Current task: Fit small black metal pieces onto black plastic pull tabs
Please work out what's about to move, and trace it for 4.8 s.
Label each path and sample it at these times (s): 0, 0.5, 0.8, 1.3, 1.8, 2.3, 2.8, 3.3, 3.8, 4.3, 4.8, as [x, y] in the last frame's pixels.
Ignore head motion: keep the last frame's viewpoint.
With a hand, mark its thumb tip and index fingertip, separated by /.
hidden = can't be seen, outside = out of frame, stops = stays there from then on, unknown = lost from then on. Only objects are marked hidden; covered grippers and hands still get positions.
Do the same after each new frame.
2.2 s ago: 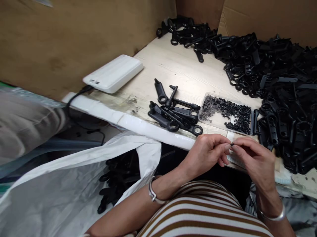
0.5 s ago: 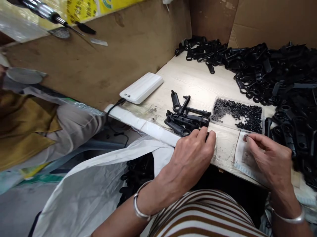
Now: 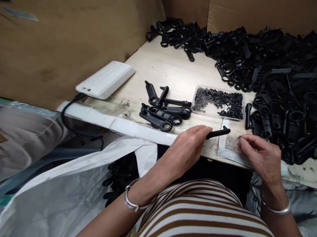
black plastic pull tab: [216, 134] [218, 137] [217, 134] [217, 134] [217, 134] [221, 138] [225, 142] [226, 140] [228, 142] [226, 143] [227, 145]
small black metal piece: [239, 138] [235, 138] [236, 138] [237, 138] [236, 137] [242, 139] [254, 142] [256, 144] [241, 146] [233, 143] [232, 149]
left hand: [202, 137]/[214, 135] [198, 137]/[209, 137] [189, 128]/[201, 117] [178, 128]/[184, 105] [187, 140]/[195, 113] [228, 139]/[232, 138] [224, 126]/[224, 125] [219, 138]/[220, 138] [224, 145]/[227, 141] [221, 145]/[227, 137] [223, 144]/[225, 142]
right hand: [241, 139]/[239, 139] [238, 141]/[236, 141] [237, 141]/[236, 140] [238, 141]/[237, 140] [237, 140]/[236, 139] [243, 141]/[243, 139] [254, 145]/[254, 142] [256, 146]/[255, 144] [244, 147]/[241, 150] [236, 147]/[232, 147] [235, 151]/[232, 155]

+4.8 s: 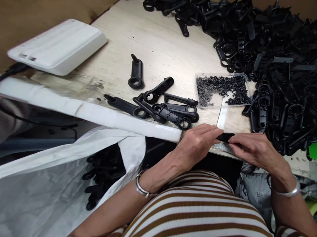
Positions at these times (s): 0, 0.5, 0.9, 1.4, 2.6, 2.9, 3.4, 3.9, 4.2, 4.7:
black plastic pull tab: [223, 137] [223, 138] [224, 136] [223, 137] [226, 137] [225, 137] [225, 133] [228, 131] [224, 129] hidden
small black metal piece: [228, 142] [229, 143] [241, 140] [230, 137] hidden hidden hidden hidden hidden hidden
left hand: [220, 137]/[222, 134] [219, 138]/[222, 134] [219, 137]/[222, 134] [221, 138]/[222, 134] [221, 139]/[223, 138] [217, 137]/[221, 139] [220, 137]/[223, 136] [223, 141]/[226, 139] [222, 140]/[227, 138] [170, 113]/[179, 112]
right hand: [232, 144]/[228, 147] [233, 144]/[230, 150] [243, 141]/[242, 144] [234, 140]/[231, 144] [231, 139]/[232, 147] [234, 143]/[228, 146] [235, 138]/[239, 130] [227, 133]/[232, 121] [224, 135]/[225, 116] [312, 100]/[311, 74]

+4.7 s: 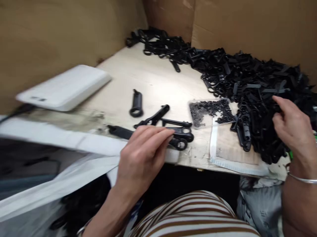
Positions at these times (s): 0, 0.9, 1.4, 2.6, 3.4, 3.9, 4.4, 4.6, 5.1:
black plastic pull tab: [182, 136] [181, 136] [203, 141] [214, 147] [217, 154] [210, 150] stops
left hand: [168, 137]/[176, 136] [182, 151]/[179, 149] [173, 142]/[176, 142] [205, 155]/[211, 157] [208, 158]/[209, 163] [201, 153]/[204, 158] [190, 139]/[195, 145] [187, 133]/[190, 139] [196, 113]/[198, 119]
right hand: [275, 116]/[269, 98] [191, 139]/[189, 139] [221, 151]/[212, 148] [219, 149]/[220, 139] [220, 161]/[214, 150] [229, 147]/[225, 140] [216, 115]/[214, 118] [214, 115]/[213, 119] [222, 118]/[219, 120]

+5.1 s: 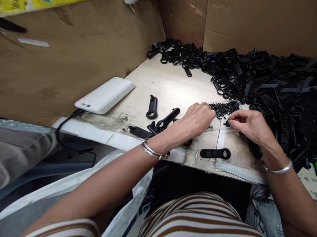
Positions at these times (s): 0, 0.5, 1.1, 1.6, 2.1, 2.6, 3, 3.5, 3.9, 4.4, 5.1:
small black metal piece: [228, 122] [233, 127] [225, 121] [218, 116] [215, 116] [217, 120] [219, 131] [219, 132] [219, 132] [219, 135] [228, 139]
tiny metal spring: hidden hidden [218, 114] [217, 116] [214, 114] [216, 120] [217, 130] [217, 131] [217, 131] [218, 134] hidden
left hand: [205, 115]/[207, 121] [206, 114]/[210, 120] [218, 116]/[219, 114] [217, 117]/[219, 116] [212, 115]/[213, 119] [213, 124]/[220, 120] [214, 130]/[219, 125] [217, 133]/[218, 127] [217, 134]/[218, 128] [213, 134]/[220, 131] [214, 146]/[220, 138]
right hand: [232, 121]/[229, 123] [232, 130]/[234, 126] [225, 121]/[225, 121] [217, 117]/[220, 116] [215, 118]/[219, 116] [217, 125]/[219, 121] [220, 133]/[221, 129] [220, 134]/[220, 131] [219, 134]/[219, 131] [219, 136]/[218, 136] [227, 140]/[226, 140]

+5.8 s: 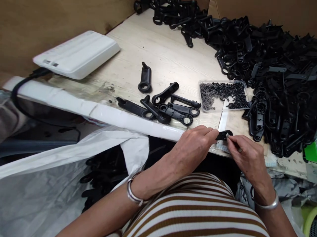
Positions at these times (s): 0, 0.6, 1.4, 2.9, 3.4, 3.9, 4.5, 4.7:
black plastic pull tab: [186, 101] [186, 101] [186, 101] [186, 101] [186, 101] [190, 100] [220, 127] [220, 127]
left hand: [210, 140]/[213, 141] [212, 139]/[214, 142] [211, 140]/[213, 145] [184, 113]/[192, 110] [180, 99]/[186, 106] [186, 100]/[193, 104] [215, 132]/[218, 127] [214, 133]/[219, 131]
right hand: [230, 142]/[225, 141] [228, 140]/[225, 143] [230, 141]/[226, 145] outside unknown

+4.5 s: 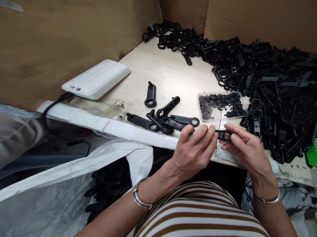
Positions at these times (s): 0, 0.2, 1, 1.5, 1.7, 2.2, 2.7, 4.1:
black plastic pull tab: [218, 135] [219, 136] [219, 138] [218, 138] [218, 138] [216, 136] [210, 137] [210, 137]
left hand: [213, 140]/[216, 136] [213, 141]/[218, 139] [214, 144]/[218, 146] [214, 144]/[218, 146] [213, 146]/[218, 145] [212, 143]/[216, 145] [207, 141]/[208, 145] [215, 110]/[219, 110]
right hand: [231, 136]/[225, 126] [231, 135]/[225, 127] [227, 138]/[221, 130] [225, 138]/[221, 131] [224, 137]/[222, 130] [223, 133]/[220, 132] [236, 131]/[233, 129] [234, 121]/[233, 121]

